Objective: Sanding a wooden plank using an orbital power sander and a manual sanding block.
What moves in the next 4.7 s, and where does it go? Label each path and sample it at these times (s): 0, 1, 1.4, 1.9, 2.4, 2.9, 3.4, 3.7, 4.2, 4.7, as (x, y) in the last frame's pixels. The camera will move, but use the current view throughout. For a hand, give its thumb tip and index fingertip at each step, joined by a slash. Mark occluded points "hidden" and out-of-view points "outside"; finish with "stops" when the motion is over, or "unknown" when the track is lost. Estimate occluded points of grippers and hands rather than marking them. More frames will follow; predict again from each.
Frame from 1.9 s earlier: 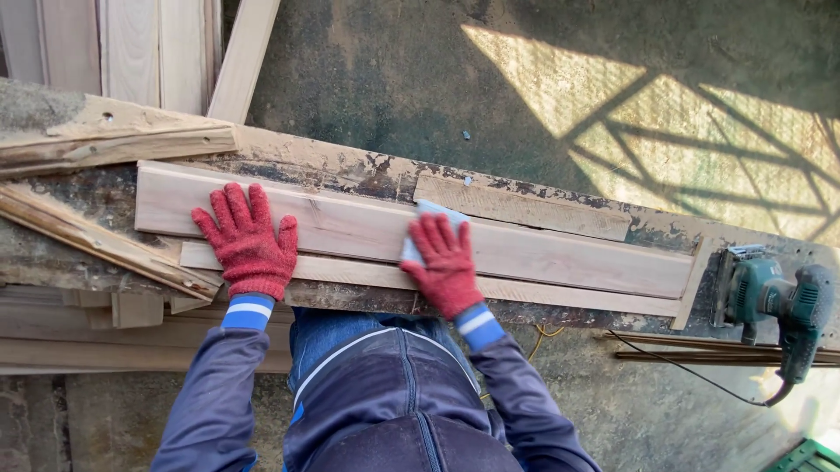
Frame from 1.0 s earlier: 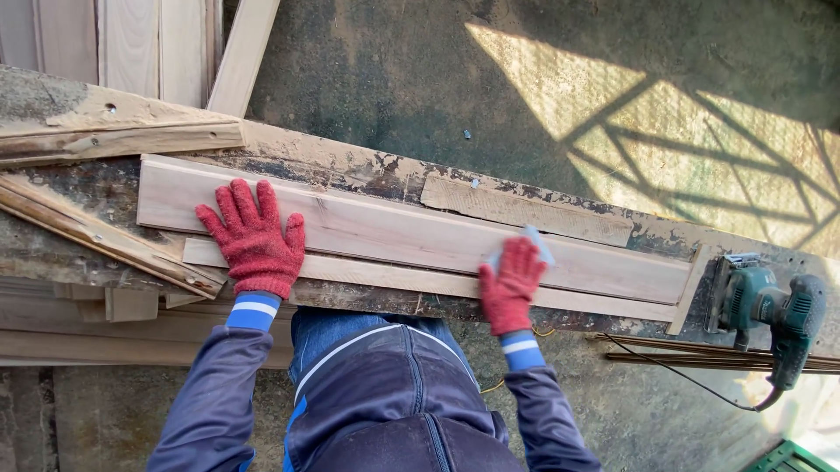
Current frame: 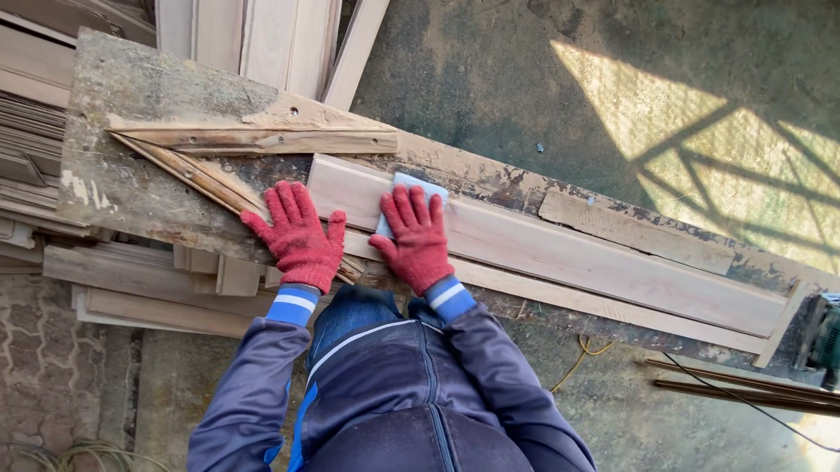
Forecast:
light blue sanding pad: (412, 207) (475, 252) (485, 251) (477, 244) (475, 246) (468, 237) (456, 235) (600, 284) (483, 241) (538, 254)
left hand: (341, 218)/(297, 189) (337, 215)/(294, 187) (339, 222)/(304, 187) (338, 224)/(303, 188) (339, 225)/(304, 188) (340, 223)/(303, 186) (332, 228)/(294, 190) (333, 224)/(297, 192) (390, 222)/(363, 195) (397, 225)/(373, 201)
right hand: (372, 247)/(389, 200) (424, 277)/(448, 237) (439, 281)/(457, 240) (431, 279)/(448, 237) (430, 281)/(448, 238) (430, 270)/(446, 227) (416, 273)/(434, 226) (555, 300)/(583, 269) (459, 292)/(457, 241) (523, 306)/(505, 258)

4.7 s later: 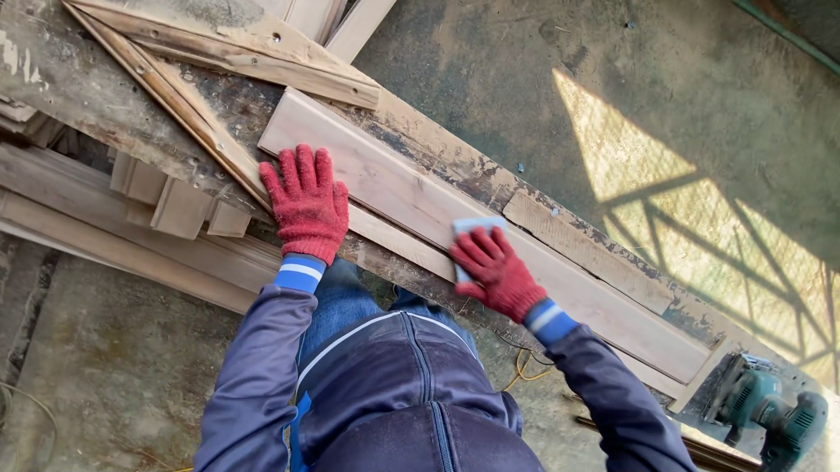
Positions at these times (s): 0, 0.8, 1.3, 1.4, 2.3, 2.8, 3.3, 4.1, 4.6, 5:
light blue sanding pad: (480, 248) (407, 210) (537, 290) (519, 275) (458, 241) (506, 270) (499, 258) (502, 261) (580, 292) (528, 253)
left hand: (341, 184)/(321, 153) (347, 182)/(327, 150) (353, 182)/(333, 149) (354, 181)/(332, 148) (346, 179)/(324, 143) (347, 184)/(323, 147) (332, 184)/(329, 152) (328, 185)/(327, 152) (330, 183)/(326, 150) (498, 206)/(492, 172)
right hand: (452, 297)/(447, 245) (391, 269)/(378, 215) (507, 330)/(505, 284) (488, 317)/(486, 271) (419, 275)/(433, 231) (451, 280)/(484, 251) (453, 260)/(483, 238) (446, 253)/(488, 238) (547, 277)/(578, 271) (497, 270)/(522, 237)

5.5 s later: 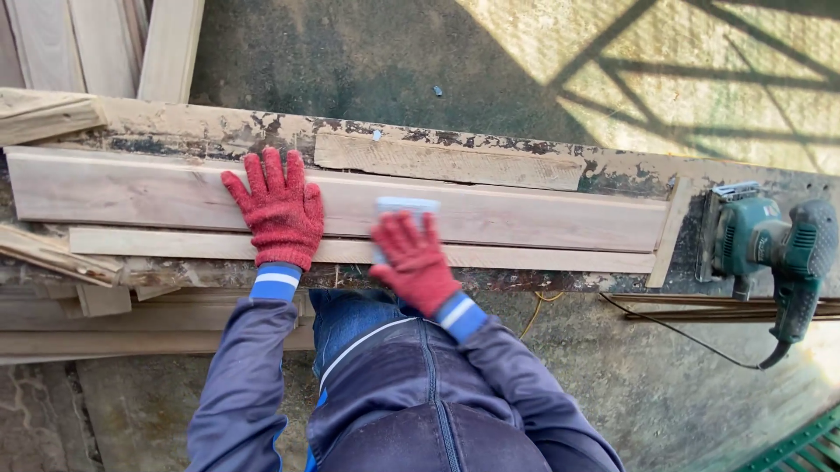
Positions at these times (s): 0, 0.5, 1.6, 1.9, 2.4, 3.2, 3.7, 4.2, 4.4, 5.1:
light blue sanding pad: (406, 229) (447, 231) (418, 229) (528, 240) (489, 218) (655, 206) (617, 234) (615, 233) (538, 242) (596, 228)
right hand: (375, 274)/(376, 227) (405, 275)/(410, 226) (386, 279)/(388, 230) (480, 276)/(493, 232) (455, 252)/(464, 209) (620, 203)/(648, 185) (575, 245)/(600, 220) (575, 246)/(602, 221) (510, 261)/(540, 227) (565, 239)/(577, 215)

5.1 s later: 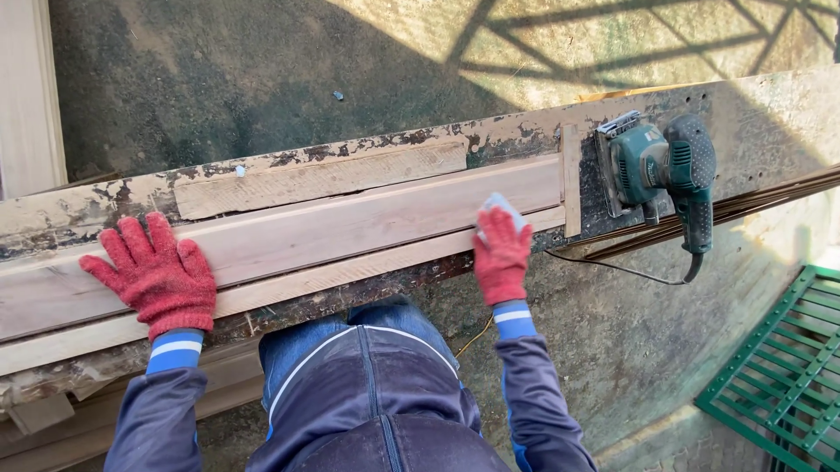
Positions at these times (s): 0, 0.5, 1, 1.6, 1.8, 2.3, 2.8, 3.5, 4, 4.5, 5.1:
light blue sanding pad: (500, 220) (506, 210) (466, 206) (446, 213) (511, 202) (524, 208) (481, 207) (546, 201) (501, 202) (449, 215) (501, 205)
left hand: (191, 243)/(152, 211) (193, 242)/(155, 211) (197, 243)/(161, 212) (193, 242)/(156, 212) (194, 239)/(158, 209) (194, 239)/(158, 207) (194, 242)/(158, 210) (198, 240)/(163, 210) (202, 238)/(167, 207) stops
right hand: (475, 235)/(481, 211) (492, 228)/(487, 203) (447, 219)/(460, 192) (427, 196)/(455, 162) (490, 180)/(522, 153) (505, 190)/(538, 167) (461, 200)/(484, 170) (527, 188)/(554, 167) (477, 196)/(502, 167) (424, 210)/(444, 176) (488, 195)/(512, 167)

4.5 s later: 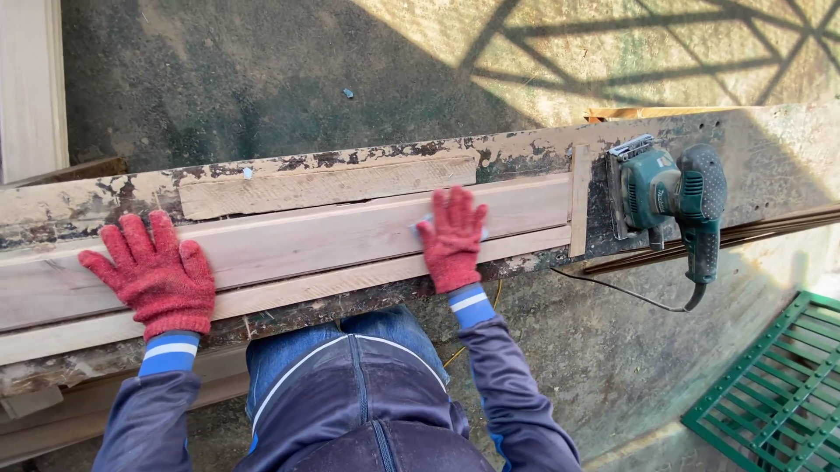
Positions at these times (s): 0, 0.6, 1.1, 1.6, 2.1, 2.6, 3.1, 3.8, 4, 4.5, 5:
light blue sanding pad: (450, 228) (505, 221) (519, 211) (369, 245) (185, 258) (257, 253) (269, 255) (181, 258) (192, 258) (193, 253) (172, 250)
left hand: (193, 245)/(158, 213) (196, 247)/(160, 213) (192, 243)/(152, 208) (169, 253)/(112, 218) (6, 276)/outside outside (10, 277)/outside (2, 280)/outside (8, 278)/outside (8, 278)/outside (11, 271)/outside
right hand: (425, 221)/(448, 187) (492, 209)/(518, 182) (506, 196)/(536, 177) (341, 239)/(365, 206) (153, 265)/(159, 223) (217, 254)/(227, 215) (238, 292)/(237, 249) (149, 308)/(135, 261) (163, 310)/(153, 263) (165, 307)/(152, 261) (133, 303)/(117, 257)

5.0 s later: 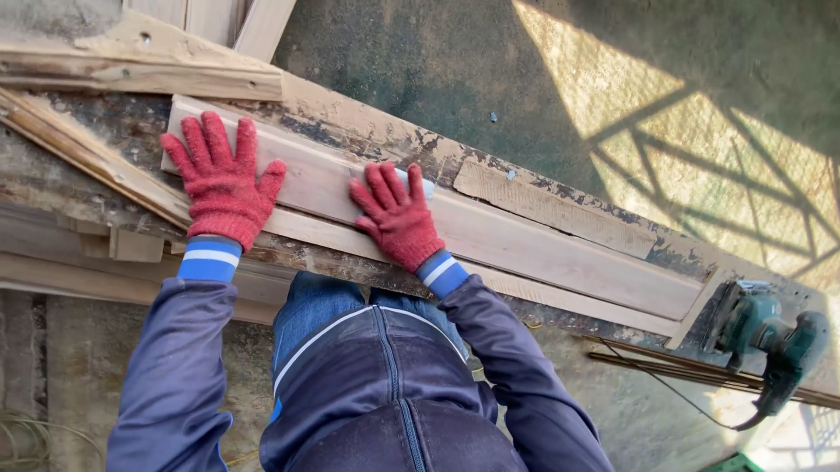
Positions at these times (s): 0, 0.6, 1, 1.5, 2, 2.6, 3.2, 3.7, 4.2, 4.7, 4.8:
light blue sanding pad: (406, 197) (479, 221) (465, 223) (445, 227) (502, 239) (455, 239) (499, 251) (494, 252) (496, 253) (492, 254) (459, 243)
left hand: (283, 166)/(244, 124) (275, 166)/(239, 119) (272, 166)/(233, 118) (266, 167)/(224, 121) (261, 166)/(217, 121) (258, 169)/(215, 119) (260, 170)/(220, 118) (263, 170)/(222, 116) (265, 164)/(222, 111) stops
right hand: (358, 229)/(359, 186) (422, 236)/(429, 199) (469, 233)/(502, 196) (444, 230)/(461, 216) (501, 235)/(511, 232) (457, 238)/(475, 240) (489, 251)/(506, 251) (487, 252)/(504, 249) (490, 253)/(509, 255) (484, 253)/(503, 256) (452, 243)/(472, 244)

